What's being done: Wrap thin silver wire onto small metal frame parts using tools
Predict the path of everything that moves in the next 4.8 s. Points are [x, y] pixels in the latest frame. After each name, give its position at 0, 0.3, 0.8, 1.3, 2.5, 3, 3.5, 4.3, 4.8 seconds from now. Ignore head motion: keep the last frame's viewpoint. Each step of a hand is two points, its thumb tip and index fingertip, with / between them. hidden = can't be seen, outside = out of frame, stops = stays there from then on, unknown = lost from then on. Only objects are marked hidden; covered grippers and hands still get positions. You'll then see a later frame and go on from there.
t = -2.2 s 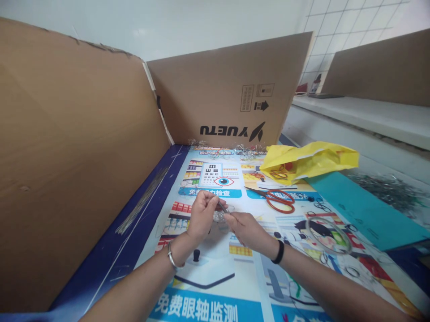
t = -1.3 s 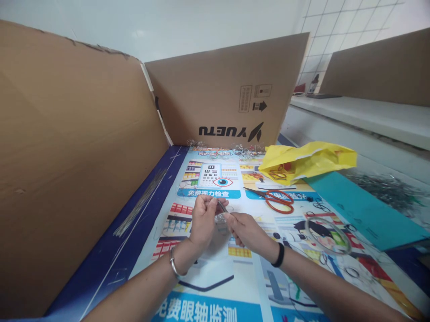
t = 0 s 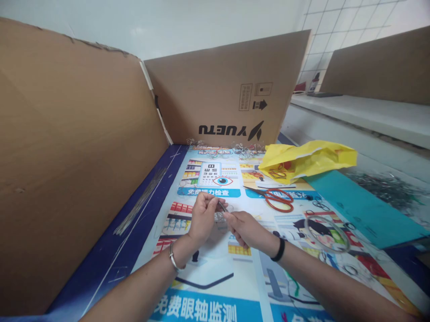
left hand: [217, 197]/[215, 199] [218, 198]/[215, 201] [220, 198]/[215, 201] [218, 196]/[221, 201] [217, 197]/[220, 199] [218, 198]/[220, 201] [217, 198]/[220, 202] [218, 198]/[219, 204] [218, 199]/[216, 209]

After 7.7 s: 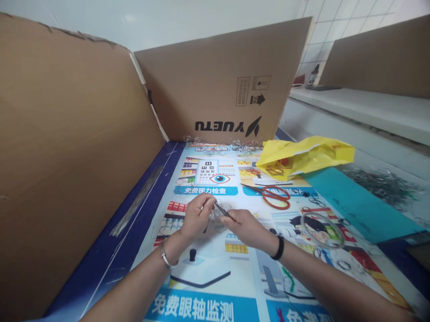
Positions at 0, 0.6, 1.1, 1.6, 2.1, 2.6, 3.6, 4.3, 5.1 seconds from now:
left hand: [213, 200]/[215, 206] [214, 200]/[217, 208] [214, 196]/[218, 200] [214, 197]/[219, 195] [216, 198]/[220, 197] [216, 198]/[221, 200] [214, 198]/[215, 205] [213, 195]/[214, 198] [212, 194]/[215, 198]
right hand: [222, 217]/[233, 227] [220, 220]/[236, 229] [221, 213]/[226, 228] [220, 212]/[226, 227] [221, 210]/[225, 225] [221, 217]/[223, 225] [218, 220]/[226, 228] [220, 213]/[231, 223] [218, 217]/[223, 235]

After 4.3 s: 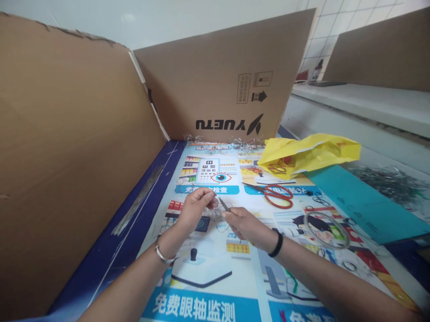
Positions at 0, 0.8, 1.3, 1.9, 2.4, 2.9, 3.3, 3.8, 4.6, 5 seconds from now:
yellow-handled pliers: [229, 212] [226, 220] [227, 221] [226, 219] [229, 216] [228, 215] [228, 215] [229, 217] [227, 214] [226, 213]
left hand: [214, 194]/[215, 197] [213, 194]/[216, 197] [213, 194]/[216, 197] [216, 201]/[215, 202] [217, 197]/[216, 199] [217, 198]/[221, 198] [213, 201]/[219, 204] [210, 204]/[215, 210] [217, 199]/[221, 200] [218, 200]/[222, 200]
right hand: [221, 213]/[232, 222] [219, 216]/[224, 235] [220, 214]/[225, 231] [220, 226]/[221, 233] [222, 221]/[225, 229] [222, 218]/[222, 226] [222, 221]/[221, 226] [225, 225]/[226, 230] [220, 215]/[223, 226] [219, 215]/[222, 224]

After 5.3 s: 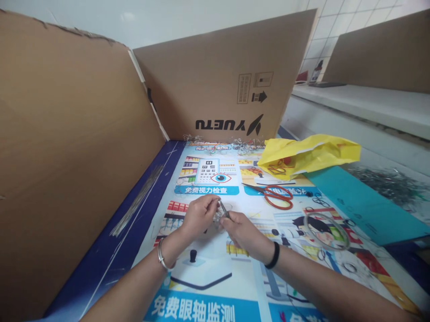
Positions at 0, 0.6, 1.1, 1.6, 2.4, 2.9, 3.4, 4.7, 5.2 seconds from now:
yellow-handled pliers: [227, 216] [226, 217] [229, 218] [229, 217] [234, 210] [240, 199] [239, 201] [234, 209] [236, 206]
left hand: [215, 203]/[221, 202] [211, 203]/[217, 203] [216, 200]/[220, 202] [212, 194]/[214, 196] [219, 204]/[222, 203] [207, 192]/[210, 191] [216, 206]/[220, 202] [214, 211]/[217, 213] [216, 211]/[218, 214]
right hand: [222, 220]/[222, 227] [222, 226]/[221, 232] [220, 221]/[222, 230] [221, 218]/[224, 228] [227, 212]/[233, 219] [234, 200]/[241, 208] [234, 201]/[239, 207] [229, 211]/[235, 213] [233, 208]/[239, 211]

